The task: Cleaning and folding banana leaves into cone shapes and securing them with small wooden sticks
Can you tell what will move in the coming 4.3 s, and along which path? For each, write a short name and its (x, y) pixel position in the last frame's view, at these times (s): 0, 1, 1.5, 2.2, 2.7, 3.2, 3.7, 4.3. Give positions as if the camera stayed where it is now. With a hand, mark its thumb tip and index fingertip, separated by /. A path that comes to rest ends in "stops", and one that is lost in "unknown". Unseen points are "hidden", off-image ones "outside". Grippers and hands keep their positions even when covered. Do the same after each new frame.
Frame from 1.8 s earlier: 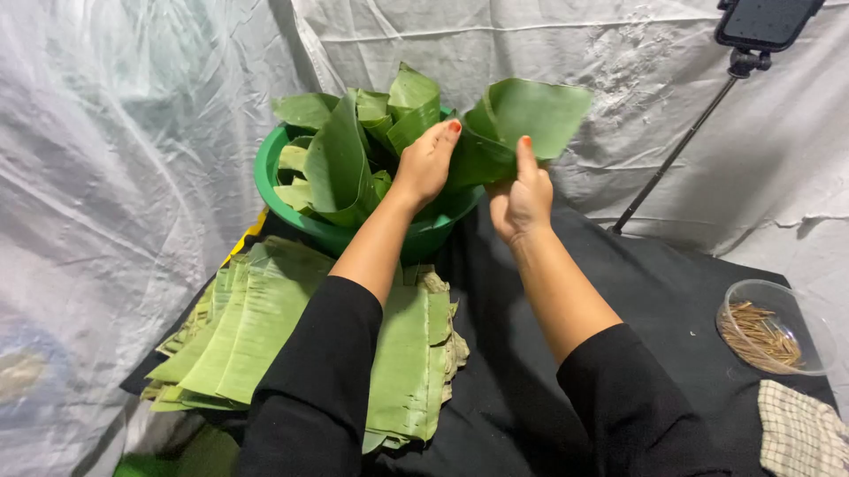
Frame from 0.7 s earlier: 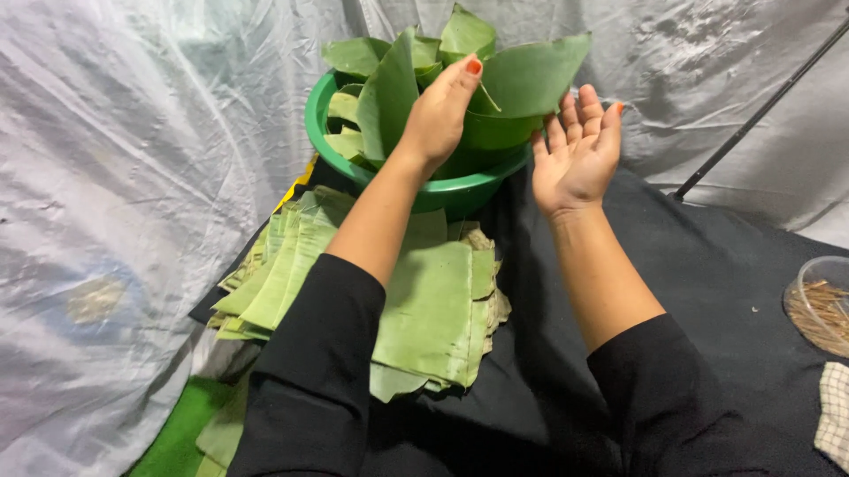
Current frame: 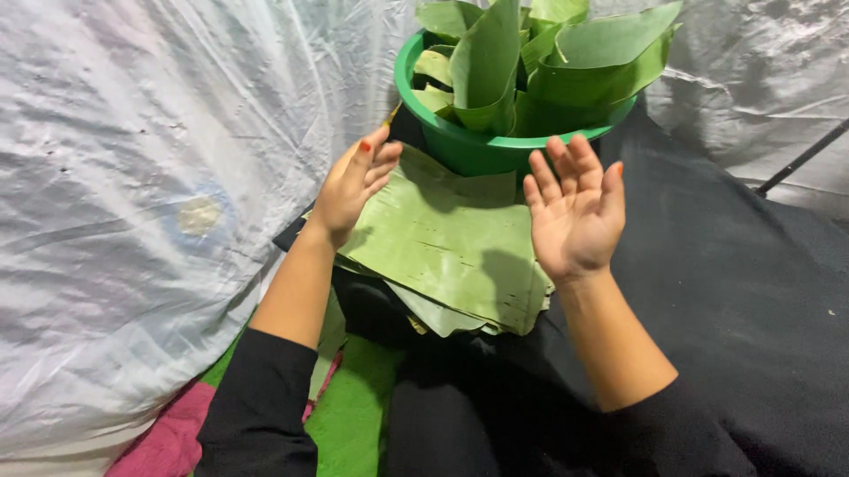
flat rectangular banana leaf: (444, 242) (455, 253) (455, 255) (517, 250) (618, 263) (722, 300) (717, 320) (721, 329)
left hand: (364, 138)/(384, 127) (395, 254)/(371, 229) (375, 236)/(372, 232) (425, 236)/(426, 225) (510, 237)/(513, 225) (602, 263)/(608, 250) (613, 286)/(614, 273) (618, 293)/(618, 279)
right hand: (622, 164)/(577, 138) (511, 288)/(512, 258) (527, 289)/(532, 268) (595, 301)/(605, 269) (695, 328)/(715, 296) (804, 381)/(836, 351) (802, 391)/(821, 363) (842, 402)/outside

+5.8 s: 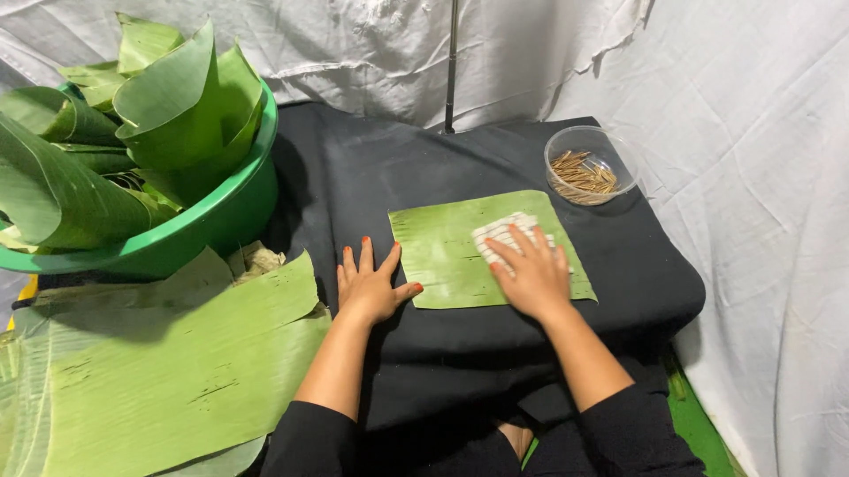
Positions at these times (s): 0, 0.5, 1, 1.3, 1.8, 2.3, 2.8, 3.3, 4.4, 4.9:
white checked cloth: (515, 242) (490, 248) (529, 238) (523, 235) (516, 218) (472, 222) (528, 211) (460, 236) (471, 258) (549, 258)
right hand: (494, 264)/(486, 246) (466, 265)/(458, 246) (512, 255)/(504, 235) (502, 253)/(496, 232) (497, 232)/(489, 212) (450, 236)/(442, 217) (507, 221)/(500, 202) (437, 255)/(428, 235) (452, 286)/(442, 261) (531, 281)/(525, 255)

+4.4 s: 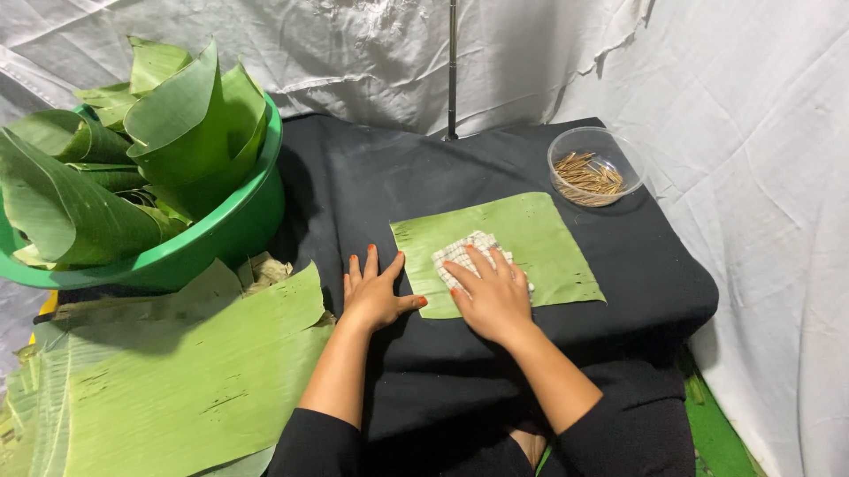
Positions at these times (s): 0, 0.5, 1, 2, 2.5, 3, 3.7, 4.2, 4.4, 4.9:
white checked cloth: (475, 262) (554, 260) (481, 265) (470, 264) (550, 254) (488, 261) (485, 274) (478, 254) (473, 257) (418, 263)
left hand: (425, 300)/(399, 256) (425, 300)/(398, 256) (426, 300)/(399, 255) (424, 302)/(399, 255) (422, 303)/(399, 256) (422, 302)/(398, 255) (420, 304)/(396, 255) (540, 278)/(521, 246) (527, 270)/(519, 249) (472, 262)/(457, 242)
right hand: (456, 290)/(445, 265) (537, 283)/(530, 257) (464, 290)/(454, 267) (447, 287)/(438, 264) (529, 270)/(522, 247) (463, 276)/(463, 252) (564, 275)/(556, 249) stops

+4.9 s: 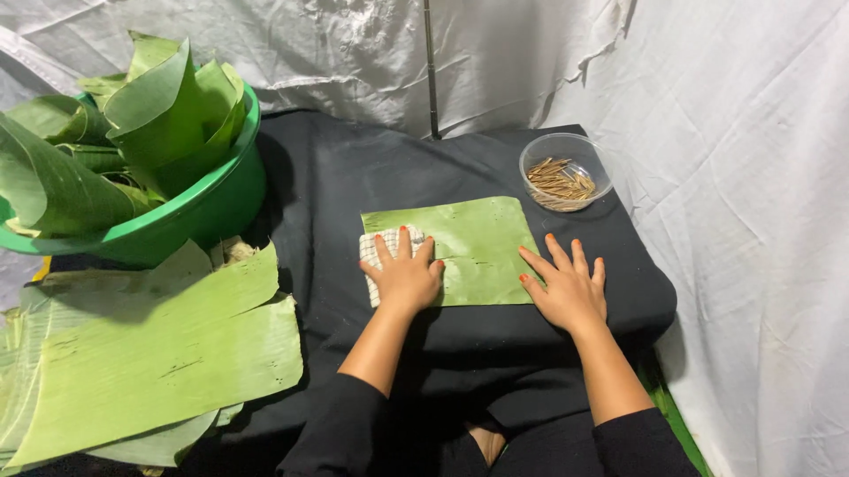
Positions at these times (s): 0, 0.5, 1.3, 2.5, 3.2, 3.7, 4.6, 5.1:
flat rectangular banana leaf: (455, 253) (454, 254) (477, 256) (453, 255) stops
white checked cloth: (394, 261) (443, 244) (412, 243) (429, 235) (399, 232) (405, 232) (393, 243) (430, 249)
left hand: (439, 262)/(429, 242) (485, 252)/(479, 233) (460, 242)/(449, 224) (468, 244)/(460, 216) (437, 236)/(425, 217) (439, 237)/(434, 217) (430, 251)/(425, 231) (472, 270)/(473, 250)

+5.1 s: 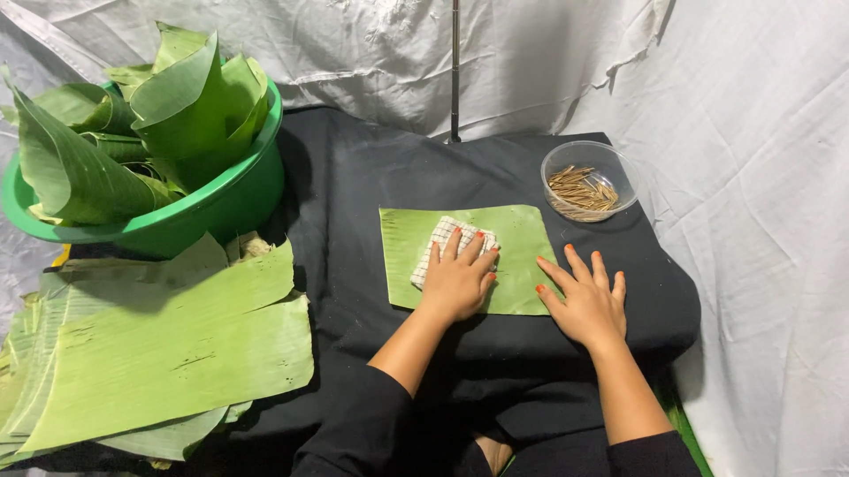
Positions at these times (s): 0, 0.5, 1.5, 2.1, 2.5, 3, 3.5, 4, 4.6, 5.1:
white checked cloth: (451, 250) (408, 254) (365, 243) (339, 246) stops
left hand: (493, 274)/(494, 253) (454, 267)/(447, 243) (380, 249)/(393, 226) (390, 257)/(385, 241) (400, 304)/(402, 277) (396, 290)/(403, 284) (387, 281)/(398, 274) (384, 272)/(394, 268) (380, 236)/(386, 230) (393, 239)/(387, 225)
right hand: (544, 287)/(540, 262) (544, 286)/(540, 261) (544, 287)/(541, 261) (544, 286)/(544, 262) (544, 287)/(543, 262) (543, 293)/(539, 266) (561, 297)/(552, 287) (582, 288)/(578, 285) (570, 208)/(573, 215) (539, 243)/(554, 210)

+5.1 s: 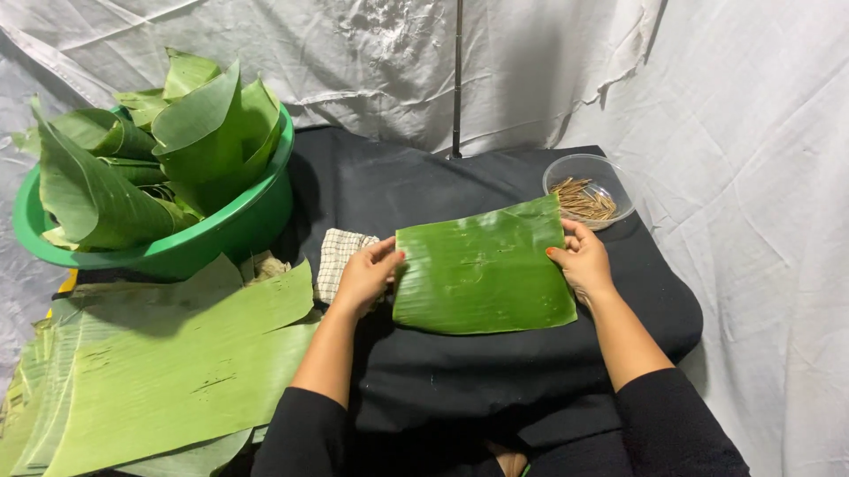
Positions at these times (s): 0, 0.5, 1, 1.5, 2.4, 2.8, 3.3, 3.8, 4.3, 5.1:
flat rectangular banana leaf: (482, 270) (481, 268) (472, 265) stops
white checked cloth: (344, 261) (344, 261) (349, 259) (357, 262) (470, 263) (443, 270) (468, 271) (418, 271) (479, 265) (465, 248)
left hand: (405, 253)/(396, 239) (410, 281)/(401, 253) (381, 261)/(377, 252) (350, 262)/(333, 230) (509, 279)/(495, 252) (480, 285)/(468, 262) (509, 289)/(497, 264) (455, 285)/(442, 260) (514, 286)/(507, 257) (499, 264)/(489, 237)
right hand: (546, 252)/(559, 219) (544, 270)/(544, 237) (538, 279)/(535, 263) (537, 278)/(534, 262) stops

